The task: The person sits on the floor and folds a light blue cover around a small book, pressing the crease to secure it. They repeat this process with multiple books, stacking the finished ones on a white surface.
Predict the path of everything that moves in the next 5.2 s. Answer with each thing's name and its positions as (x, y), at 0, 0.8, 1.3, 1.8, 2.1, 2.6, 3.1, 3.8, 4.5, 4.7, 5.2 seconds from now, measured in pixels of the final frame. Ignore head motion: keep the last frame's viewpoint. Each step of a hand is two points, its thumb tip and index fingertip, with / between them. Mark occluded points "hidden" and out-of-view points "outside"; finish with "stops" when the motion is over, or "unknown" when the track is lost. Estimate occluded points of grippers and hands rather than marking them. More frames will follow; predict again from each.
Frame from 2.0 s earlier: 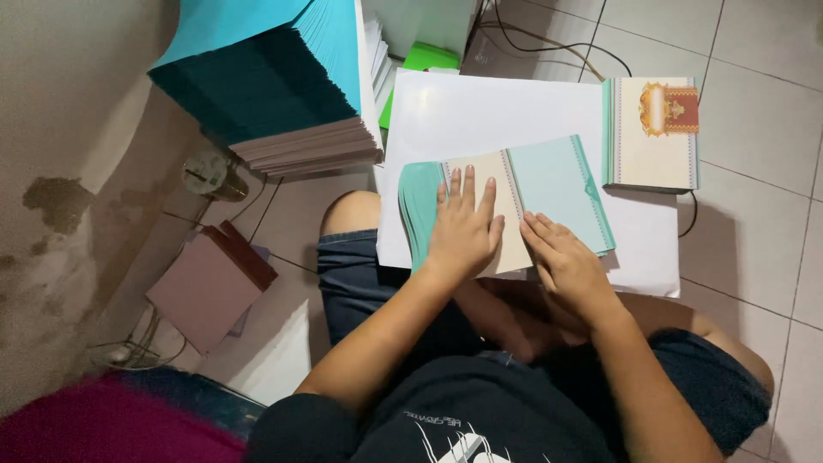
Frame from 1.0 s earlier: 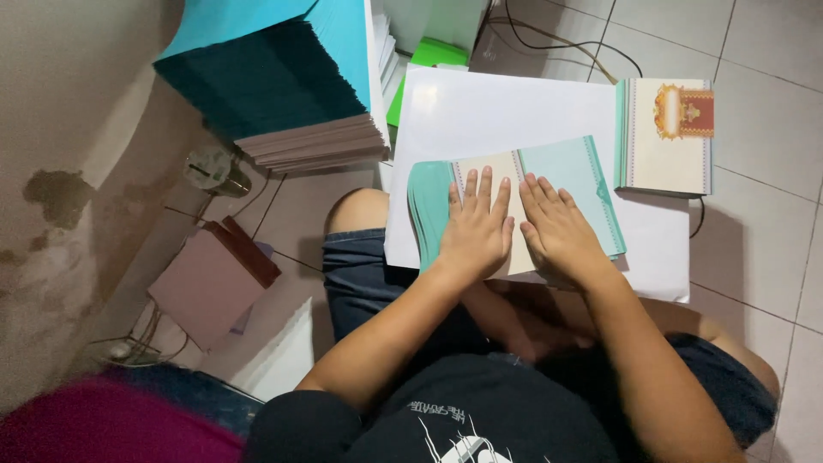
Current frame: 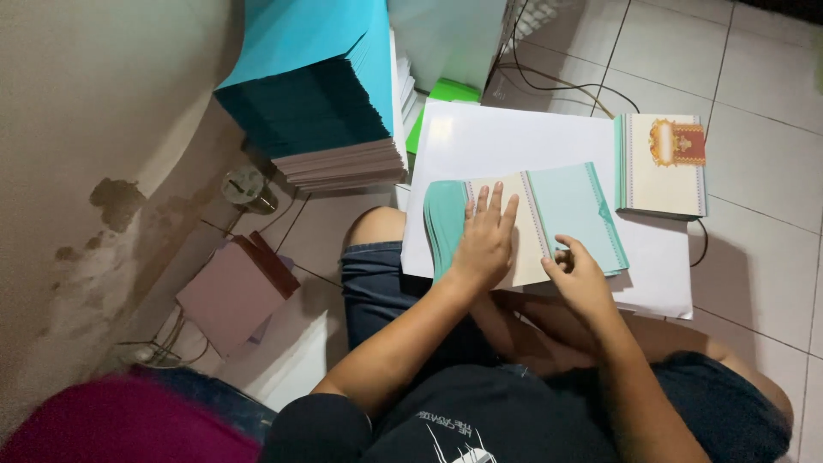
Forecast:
left hand: (506, 233)/(517, 197) (496, 227)/(471, 174) (519, 235)/(516, 205) (512, 237)/(515, 204) (512, 236)/(514, 202) (512, 236)/(515, 202) (511, 237)/(514, 202) (492, 232)/(501, 198) (503, 232)/(537, 215) (501, 231)/(528, 220) (515, 235)/(516, 205)
right hand: (543, 260)/(556, 239) (541, 244)/(549, 220) (536, 265)/(527, 248) (535, 245)/(520, 212) (535, 264)/(522, 229) (535, 245)/(521, 211) (530, 211)/(513, 180) (519, 269)/(536, 226) (549, 232)/(544, 223) (520, 288)/(528, 233) (547, 259)/(529, 235)

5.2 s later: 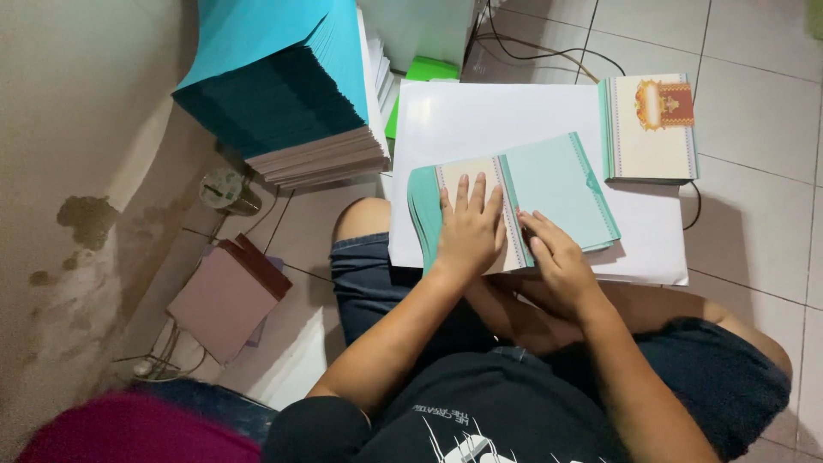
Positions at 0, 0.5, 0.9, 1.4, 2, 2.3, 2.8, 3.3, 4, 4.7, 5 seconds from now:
cream and teal folding card: (484, 213) (478, 210) (481, 212) (481, 213) (487, 215) (482, 212) (484, 215) (484, 208) (539, 226) (650, 131) (654, 127)
left hand: (503, 219)/(501, 187) (495, 216)/(491, 183) (496, 216)/(492, 184) (496, 216)/(490, 183) (494, 214)/(490, 182) (497, 215)/(490, 181) (495, 213)/(489, 180) (498, 277)/(521, 240) (534, 230)/(572, 220) (542, 231)/(539, 196) (541, 231)/(538, 195)
right hand: (537, 241)/(518, 218) (499, 227)/(505, 186) (513, 261)/(517, 219) (503, 222)/(503, 185) (495, 194)/(497, 160) (508, 234)/(510, 197) (498, 208)/(499, 173) (547, 215)/(528, 191) (549, 235)/(543, 218) (674, 144)/(695, 133) (654, 158)/(660, 150)

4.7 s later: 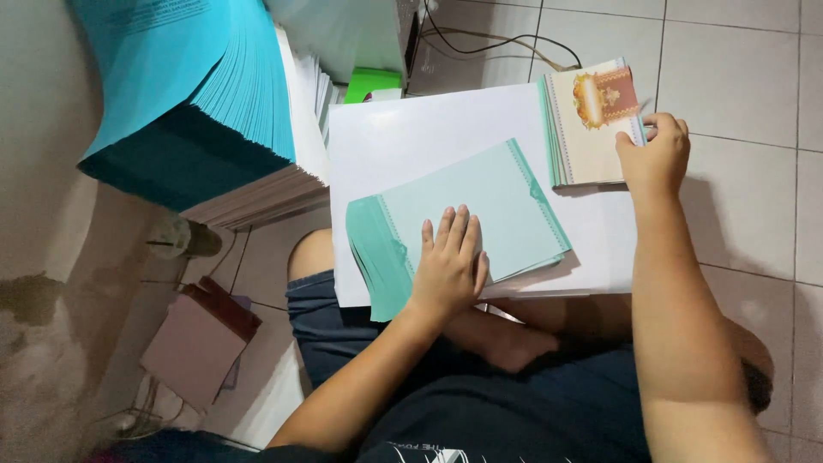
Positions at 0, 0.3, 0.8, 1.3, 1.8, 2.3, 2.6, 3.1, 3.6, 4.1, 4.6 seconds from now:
cream and teal folding card: (460, 221) (460, 221) (436, 253) (429, 259) (421, 254) (420, 246) (417, 245) (416, 246) (403, 286) (422, 260) (402, 269)
left hand: (483, 257)/(475, 219) (481, 256)/(474, 219) (485, 264)/(470, 226) (451, 240)/(464, 219) (457, 239)/(446, 201) (454, 236)/(435, 198) (452, 237)/(433, 200) (446, 233)/(433, 199) (452, 282)/(464, 237) (402, 232)/(382, 199) (464, 246)/(436, 198)
right hand: (624, 137)/(644, 123) (592, 165)/(598, 155) (528, 237)/(533, 207) (494, 261)/(470, 242) (500, 268)/(474, 238) (479, 219)/(450, 191) (494, 245)/(464, 214) (485, 246)/(471, 211) (515, 254)/(516, 212) (489, 257)/(494, 222) (483, 272)/(468, 238)

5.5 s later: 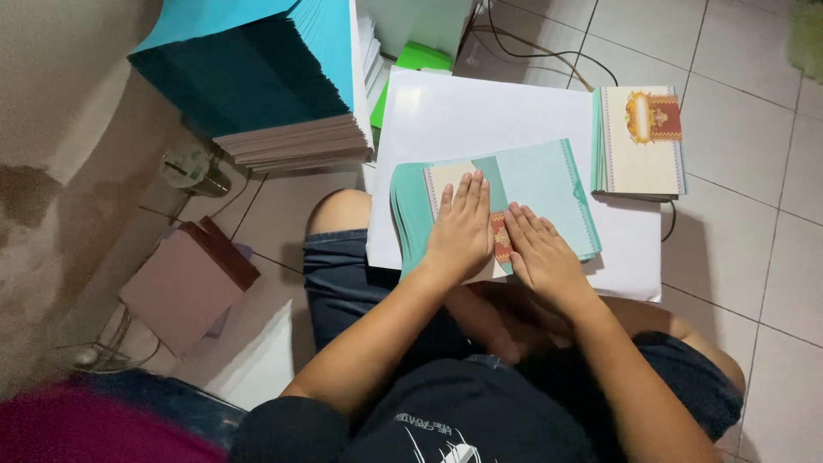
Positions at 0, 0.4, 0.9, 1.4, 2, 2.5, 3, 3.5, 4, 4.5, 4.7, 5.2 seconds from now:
cream and teal folding card: (471, 219) (470, 217) (468, 218) (480, 221) (467, 222) (468, 221) (466, 220) (468, 219) (468, 221) (470, 215) (473, 216) (559, 249)
left hand: (487, 221)/(487, 183) (487, 220)/(484, 182) (475, 226)/(475, 183) (472, 224)/(488, 184) (482, 225)/(506, 186) (486, 221)/(483, 184) (482, 216)/(473, 179) (482, 213)/(471, 176) (481, 215)/(469, 178) (507, 257)/(503, 209) (500, 293)/(518, 248) (576, 283)/(593, 255)
right hand: (510, 256)/(505, 217) (492, 200)/(486, 164) (492, 260)/(505, 218) (534, 234)/(537, 195) (504, 253)/(506, 218) (488, 210)/(488, 173) (495, 239)/(498, 200) (492, 224)/(494, 186) (485, 202)/(484, 165) (525, 221)/(522, 187) (539, 215)/(524, 187) (558, 232)/(555, 220)

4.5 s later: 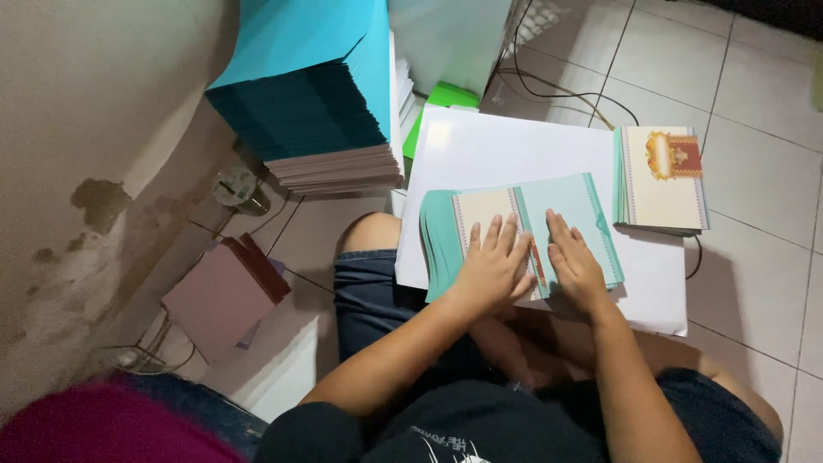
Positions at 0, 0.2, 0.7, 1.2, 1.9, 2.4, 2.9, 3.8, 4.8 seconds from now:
cream and teal folding card: (496, 238) (499, 238) (582, 270) (688, 160) (671, 174) stops
cream and teal folding card: (570, 216) (570, 216) (570, 216) (570, 216) (570, 216) (570, 216) (532, 239) (513, 247) (500, 243)
left hand: (532, 279)/(528, 233) (525, 315)/(542, 271) (600, 300)/(616, 273) (553, 257)/(555, 221) (564, 314)/(546, 225) (551, 304)/(540, 232) (549, 277)/(538, 234) (493, 218)/(501, 195) (514, 244)/(504, 208)
right hand: (549, 246)/(547, 213) (564, 240)/(549, 213) (582, 256)/(579, 245) (701, 199)/(712, 209) (612, 256)/(624, 245) (583, 264)/(615, 254) (596, 265)/(621, 246) (536, 283)/(532, 254) (538, 243)/(520, 209)

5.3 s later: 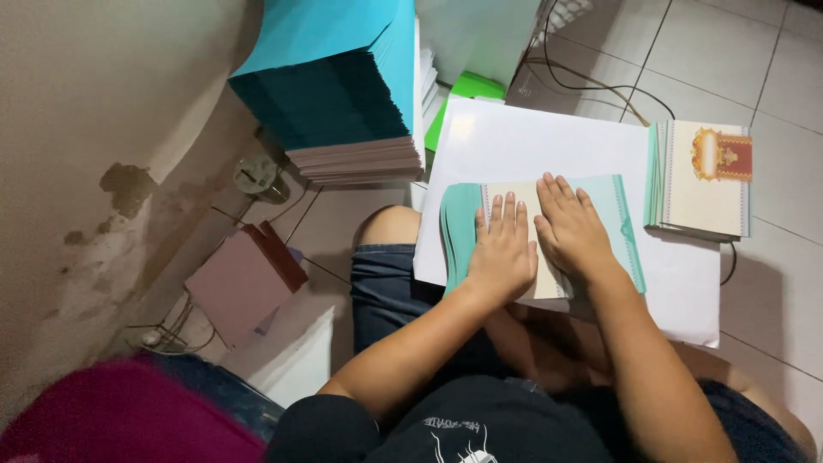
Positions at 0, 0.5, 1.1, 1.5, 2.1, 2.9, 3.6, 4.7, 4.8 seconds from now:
cream and teal folding card: (522, 239) (518, 241) (521, 241) (517, 234) (533, 218) (515, 235) stops
left hand: (533, 245)/(521, 206) (526, 243)/(522, 207) (524, 242)/(521, 206) (545, 269)/(576, 246) (509, 177)/(504, 166) (548, 247)/(540, 214) (526, 242)/(531, 209) (511, 241)/(525, 211) (514, 241)/(526, 212)
right hand: (536, 218)/(538, 183) (543, 269)/(548, 232) (533, 224)/(540, 190) (618, 233)/(611, 201) (647, 240)/(605, 210) (552, 259)/(543, 232) (553, 275)/(542, 236) (537, 297)/(543, 255) (527, 308)/(544, 259)

